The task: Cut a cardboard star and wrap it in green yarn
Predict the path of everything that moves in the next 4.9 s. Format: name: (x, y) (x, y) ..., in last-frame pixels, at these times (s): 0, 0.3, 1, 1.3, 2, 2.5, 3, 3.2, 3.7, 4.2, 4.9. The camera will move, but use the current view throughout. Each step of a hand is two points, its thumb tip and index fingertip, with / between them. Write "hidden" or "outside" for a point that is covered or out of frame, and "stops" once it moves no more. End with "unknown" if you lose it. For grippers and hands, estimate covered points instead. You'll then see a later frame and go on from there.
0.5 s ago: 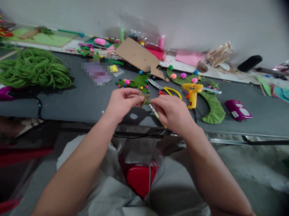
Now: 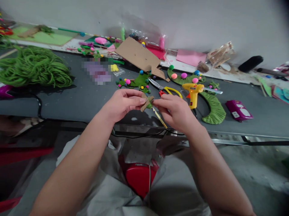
small cardboard star with green yarn: (148, 103) (149, 116) (149, 111) (148, 104) (149, 104) (152, 121) (152, 118) (149, 112) (151, 103) (152, 115) (150, 112)
left hand: (147, 101)/(146, 98) (151, 114)/(150, 110) (150, 110)/(150, 107) (150, 104)/(149, 102) (149, 102)/(149, 99) (153, 122)/(153, 120) (153, 118)/(153, 117) (152, 111)/(153, 109) (151, 101)/(149, 98) (154, 113)/(153, 109) (152, 113)/(152, 110)
right hand: (159, 106)/(152, 109) (156, 107)/(151, 109) (153, 109)/(152, 112) (155, 108)/(151, 111) (159, 107)/(153, 109) (157, 116)/(158, 120) (156, 112)/(160, 116) (155, 111)/(157, 117) (165, 112)/(162, 116) (163, 113)/(156, 118) (154, 108)/(157, 115)

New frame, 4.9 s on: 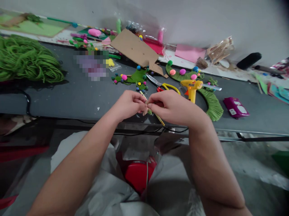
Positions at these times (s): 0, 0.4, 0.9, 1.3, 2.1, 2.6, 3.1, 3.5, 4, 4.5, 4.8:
small cardboard star with green yarn: (147, 109) (144, 94) (143, 91) (146, 108) (143, 100) (143, 93) (145, 98) (148, 113) (143, 105) (144, 103) (146, 113)
left hand: (149, 110)/(149, 107) (145, 92)/(142, 90) (144, 90)/(143, 87) (148, 106)/(148, 102) (146, 99)/(144, 98) (145, 91)/(142, 91) (145, 97)/(146, 94) (148, 112)/(148, 108) (144, 105)/(144, 103) (146, 101)/(144, 98) (148, 112)/(148, 110)
right hand: (151, 105)/(154, 113) (150, 98)/(148, 102) (158, 100)/(151, 102) (153, 103)/(149, 107) (151, 100)/(147, 104) (155, 97)/(148, 98) (156, 101)/(149, 102) (151, 108)/(153, 110) (149, 106)/(150, 109) (154, 106)/(149, 107) (153, 102)/(151, 105)

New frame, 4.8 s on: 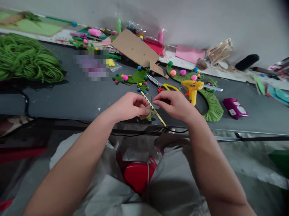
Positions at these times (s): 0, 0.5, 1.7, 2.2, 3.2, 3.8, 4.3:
small cardboard star with green yarn: (148, 113) (146, 100) (144, 99) (145, 106) (146, 100) (146, 107) (145, 96)
left hand: (149, 113)/(149, 110) (147, 99)/(145, 97) (145, 97)/(142, 94) (148, 104)/(147, 101) (148, 99)/(145, 95) (148, 106)/(147, 104) (148, 94)/(144, 92)

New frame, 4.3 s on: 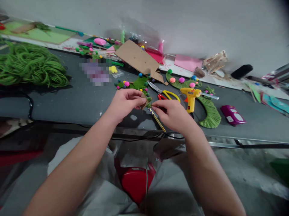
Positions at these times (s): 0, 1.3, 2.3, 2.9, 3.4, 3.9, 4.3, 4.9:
small cardboard star with green yarn: (146, 103) (146, 110) (149, 109) (145, 112) (145, 100) (148, 108) (148, 114) (148, 104)
left hand: (149, 101)/(145, 98) (148, 110)/(148, 109) (150, 108)/(149, 105) (146, 111)/(147, 110) (147, 100)/(144, 99) (150, 106)/(148, 104) (149, 114)/(149, 112) (150, 103)/(148, 100)
right hand: (155, 108)/(151, 113) (151, 106)/(152, 109) (154, 107)/(150, 109) (153, 109)/(153, 115) (155, 106)/(153, 110) (152, 107)/(150, 111) (154, 104)/(154, 108) (155, 111)/(156, 116)

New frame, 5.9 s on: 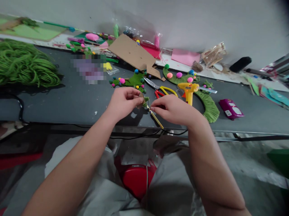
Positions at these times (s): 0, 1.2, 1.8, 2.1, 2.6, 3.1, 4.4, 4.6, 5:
small cardboard star with green yarn: (144, 101) (145, 110) (144, 108) (143, 97) (143, 95) (146, 115) (147, 113) (145, 112) (143, 106)
left hand: (145, 101)/(143, 99) (147, 110)/(146, 108) (146, 108)/(146, 106) (144, 96)/(142, 94) (143, 94)/(141, 91) (148, 117)/(149, 114) (149, 114)/(149, 111) (148, 112)/(148, 110) (143, 106)/(144, 103)
right hand: (153, 109)/(152, 115) (154, 105)/(153, 110) (150, 105)/(151, 109) (151, 101)/(148, 104) (154, 100)/(148, 100) (153, 109)/(150, 112) (155, 106)/(152, 108) (155, 106)/(154, 110) (154, 106)/(153, 111)

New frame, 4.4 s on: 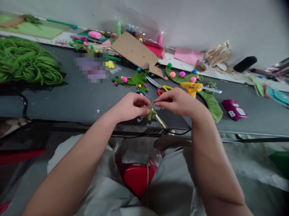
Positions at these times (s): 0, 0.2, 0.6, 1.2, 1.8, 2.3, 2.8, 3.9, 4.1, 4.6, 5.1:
small cardboard star with green yarn: (149, 112) (148, 111) (146, 105) (146, 101) (144, 99) (149, 105) (145, 100) (148, 117) (149, 117) (146, 107) (145, 98)
left hand: (152, 113)/(151, 110) (150, 111)/(150, 109) (146, 105)/(146, 102) (149, 101)/(146, 98) (144, 98)/(143, 97) (146, 105)/(150, 102) (144, 100)/(145, 98) (151, 118)/(152, 114) (150, 118)/(150, 115) (145, 108)/(147, 106) (145, 98)/(144, 94)
right hand: (157, 105)/(155, 108) (157, 106)/(157, 109) (156, 105)/(155, 110) (157, 104)/(157, 108) (155, 98)/(155, 103) (157, 90)/(157, 95) (151, 101)/(151, 106) (154, 108)/(154, 111) (154, 108)/(156, 112) (155, 109)/(156, 114) (154, 107)/(155, 110)

